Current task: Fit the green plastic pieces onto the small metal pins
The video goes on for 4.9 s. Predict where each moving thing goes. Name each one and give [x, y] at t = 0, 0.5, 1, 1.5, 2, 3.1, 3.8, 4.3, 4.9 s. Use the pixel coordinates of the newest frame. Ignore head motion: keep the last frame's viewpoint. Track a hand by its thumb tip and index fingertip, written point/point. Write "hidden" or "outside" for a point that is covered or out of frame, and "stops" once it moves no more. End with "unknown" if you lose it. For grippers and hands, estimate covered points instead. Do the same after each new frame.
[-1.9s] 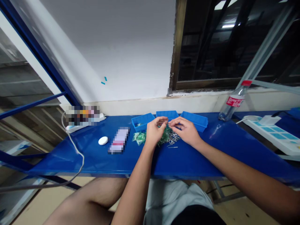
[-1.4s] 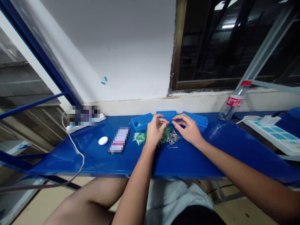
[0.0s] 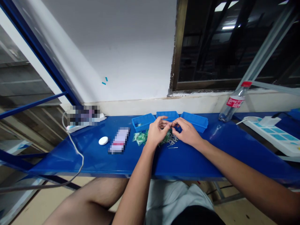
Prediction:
small metal pin: [172, 126] [172, 124] [170, 125] [169, 122] [164, 121] hidden hidden hidden hidden
left hand: [171, 125]/[169, 118] [172, 125]/[170, 116] [170, 127]/[170, 118] [166, 120]/[163, 113] [156, 117]/[156, 113] [156, 122]/[158, 120] [161, 122]/[163, 119] [162, 123]/[164, 120] [169, 125]/[172, 121]
right hand: [174, 128]/[173, 127] [174, 124]/[173, 123] [171, 126]/[172, 127] [172, 123]/[170, 126] [166, 123]/[166, 125] [179, 121]/[176, 118] [173, 135]/[169, 135] [175, 133]/[170, 133] [174, 125]/[176, 124]

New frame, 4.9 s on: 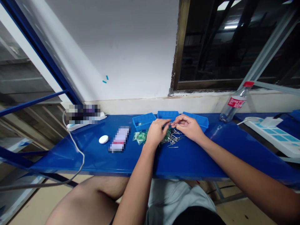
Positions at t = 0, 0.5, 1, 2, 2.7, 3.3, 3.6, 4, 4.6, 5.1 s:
small metal pin: [171, 122] [171, 123] [172, 122] [171, 124] [168, 114] hidden hidden hidden hidden hidden
green plastic piece: hidden hidden hidden hidden hidden hidden hidden hidden [169, 127] [172, 122]
left hand: [170, 125]/[172, 121] [169, 125]/[174, 123] [172, 124]/[172, 120] [171, 126]/[171, 116] [162, 118]/[159, 111] [162, 118]/[161, 113] [162, 119]/[162, 114] [163, 119]/[163, 115] [164, 124]/[167, 119] [169, 125]/[169, 118]
right hand: [175, 124]/[177, 124] [172, 127]/[173, 124] [174, 124]/[174, 123] [173, 123]/[173, 126] [170, 116]/[171, 122] [169, 133]/[165, 131] [171, 132]/[166, 130] [172, 130]/[168, 131] [172, 126]/[172, 125] [175, 120]/[176, 117]

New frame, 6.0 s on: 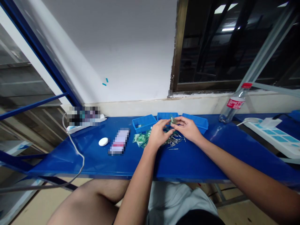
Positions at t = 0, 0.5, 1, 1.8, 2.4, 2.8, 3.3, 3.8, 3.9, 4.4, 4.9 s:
left hand: [173, 129]/[172, 121] [170, 125]/[169, 119] [174, 130]/[173, 122] [155, 121]/[151, 126] [159, 120]/[159, 120] [165, 123]/[167, 122] [170, 127]/[172, 121] [172, 126]/[171, 118] [173, 126]/[171, 118] [170, 129]/[170, 118] [169, 123]/[165, 114]
right hand: [172, 125]/[173, 121] [172, 125]/[171, 121] [172, 125]/[173, 123] [171, 129]/[170, 130] [172, 141]/[171, 140] [174, 136]/[172, 136] [175, 124]/[175, 122] [174, 125]/[172, 122] [174, 125]/[173, 124] [171, 128]/[171, 128] [171, 127]/[169, 129]

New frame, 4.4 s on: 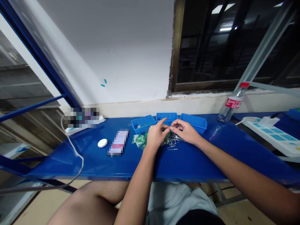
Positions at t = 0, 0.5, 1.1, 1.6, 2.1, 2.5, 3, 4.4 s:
small metal pin: [170, 128] [168, 126] [172, 116] hidden hidden hidden hidden hidden
left hand: [169, 129]/[169, 118] [168, 123]/[164, 114] [160, 118]/[160, 115] [160, 118]/[161, 116] [163, 121]/[165, 118] [171, 126]/[170, 119] [169, 126]/[166, 118] [169, 124]/[167, 119]
right hand: [170, 128]/[171, 128] [170, 127]/[169, 129] [173, 118]/[172, 123] [174, 133]/[168, 130] [172, 133]/[169, 132] [177, 122]/[176, 122] [172, 125]/[174, 121] [174, 122]/[176, 121]

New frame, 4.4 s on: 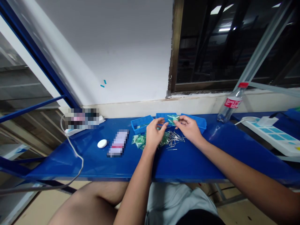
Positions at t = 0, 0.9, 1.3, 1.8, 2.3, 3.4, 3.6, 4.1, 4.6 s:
green plastic piece: [173, 119] [175, 118] [165, 121] [169, 123] hidden hidden hidden hidden hidden
left hand: [169, 124]/[167, 119] [170, 124]/[168, 120] [165, 124]/[166, 118] [168, 126]/[167, 121] [150, 122]/[149, 120] [161, 123]/[162, 123] [162, 123]/[163, 122] [167, 125]/[164, 117] [169, 125]/[164, 117]
right hand: [174, 122]/[175, 121] [174, 123]/[176, 121] [171, 127]/[170, 122] [171, 125]/[171, 123] [170, 127]/[169, 126] [165, 138]/[163, 136] [167, 132]/[166, 130] [174, 121]/[176, 118] [171, 127]/[172, 119]

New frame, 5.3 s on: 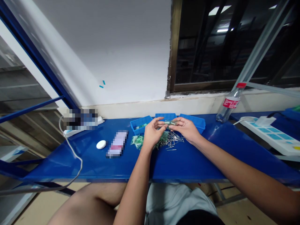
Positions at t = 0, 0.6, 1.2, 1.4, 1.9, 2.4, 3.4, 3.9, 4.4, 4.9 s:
left hand: [168, 126]/[164, 119] [167, 125]/[165, 120] [165, 125]/[165, 123] [167, 126]/[167, 122] [166, 125]/[165, 121] [167, 126]/[170, 123] [168, 125]/[165, 119] [163, 125]/[169, 124] [152, 122]/[151, 118] [152, 124]/[149, 124]
right hand: [170, 127]/[173, 122] [170, 126]/[174, 122] [172, 122]/[173, 120] [170, 125]/[171, 119] [171, 126]/[171, 122] [174, 124]/[171, 123] [171, 124]/[172, 119] [175, 122]/[173, 123] [172, 124]/[169, 124] [169, 135]/[164, 133]

